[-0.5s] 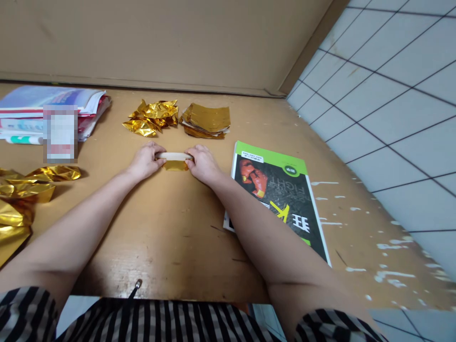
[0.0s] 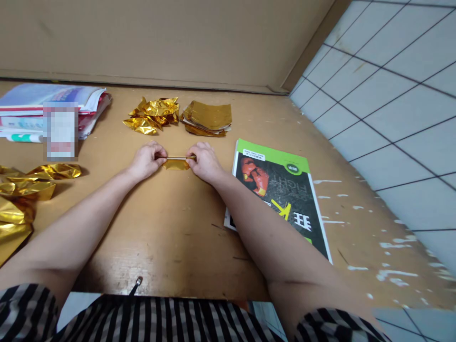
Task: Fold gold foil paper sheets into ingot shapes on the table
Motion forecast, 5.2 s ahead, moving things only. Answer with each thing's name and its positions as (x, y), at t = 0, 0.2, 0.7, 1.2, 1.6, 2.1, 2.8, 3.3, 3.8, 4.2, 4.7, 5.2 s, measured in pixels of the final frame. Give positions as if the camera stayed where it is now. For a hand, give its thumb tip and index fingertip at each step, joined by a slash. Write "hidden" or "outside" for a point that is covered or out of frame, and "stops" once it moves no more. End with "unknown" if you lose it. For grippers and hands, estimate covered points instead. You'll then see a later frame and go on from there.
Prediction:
left hand: (163, 159)/(165, 159) (162, 159)/(165, 162) (182, 176)/(185, 164) (185, 181)/(187, 162) (173, 181)/(170, 156) (174, 181)/(174, 161) (171, 180)/(176, 161) (170, 180)/(169, 158) (174, 174)/(170, 159) (187, 182)/(185, 163) (186, 184)/(188, 164) (188, 186)/(186, 169)
right hand: (186, 158)/(182, 159) (188, 158)/(185, 163) (188, 161)/(184, 165) (189, 162)/(184, 162) (189, 162)/(184, 164) (189, 162)/(185, 164) (161, 182)/(170, 159) (174, 179)/(183, 162) (179, 170)/(184, 167) (185, 167)/(183, 164) (168, 173)/(167, 160) (180, 163)/(172, 162)

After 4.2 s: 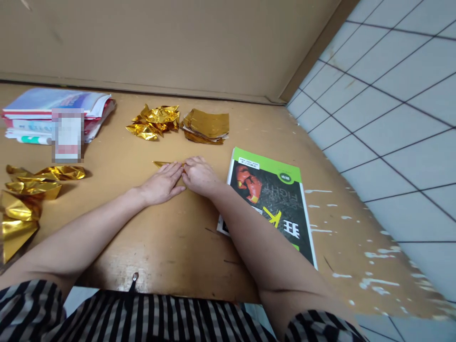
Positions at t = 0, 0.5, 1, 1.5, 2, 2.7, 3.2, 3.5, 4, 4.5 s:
left hand: (184, 187)/(184, 168) (184, 188)/(186, 169) (185, 190)/(184, 174) (185, 190)/(186, 173) (185, 190)/(186, 172) (184, 190)/(184, 171) (167, 188)/(167, 169) stops
right hand: (183, 172)/(181, 169) (167, 177)/(166, 164) (178, 169)/(171, 167) (183, 172)/(174, 169) (185, 174)/(175, 169) (185, 175)/(175, 168) (185, 172)/(179, 174) (179, 172)/(175, 173) (162, 190)/(163, 169) (175, 185)/(178, 169)

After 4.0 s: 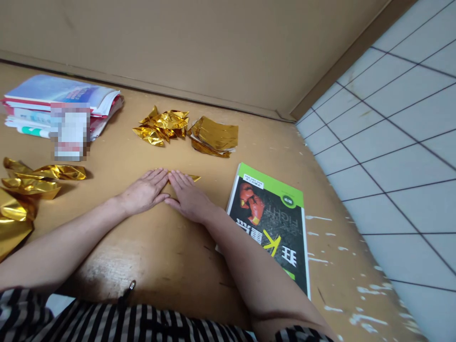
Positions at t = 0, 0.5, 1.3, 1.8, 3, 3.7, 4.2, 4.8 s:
left hand: (168, 196)/(171, 177) (168, 193)/(169, 178) (188, 201)/(188, 179) (171, 187)/(170, 177) (163, 173)/(163, 173) (165, 176)/(167, 182) (169, 185)/(168, 189) (181, 204)/(185, 188)
right hand: (161, 198)/(164, 176) (175, 194)/(180, 176) (185, 187)/(186, 178) (185, 182)/(187, 180) (191, 180)/(189, 179) (193, 178)/(187, 182) (192, 186)/(186, 187) (184, 186)/(181, 188)

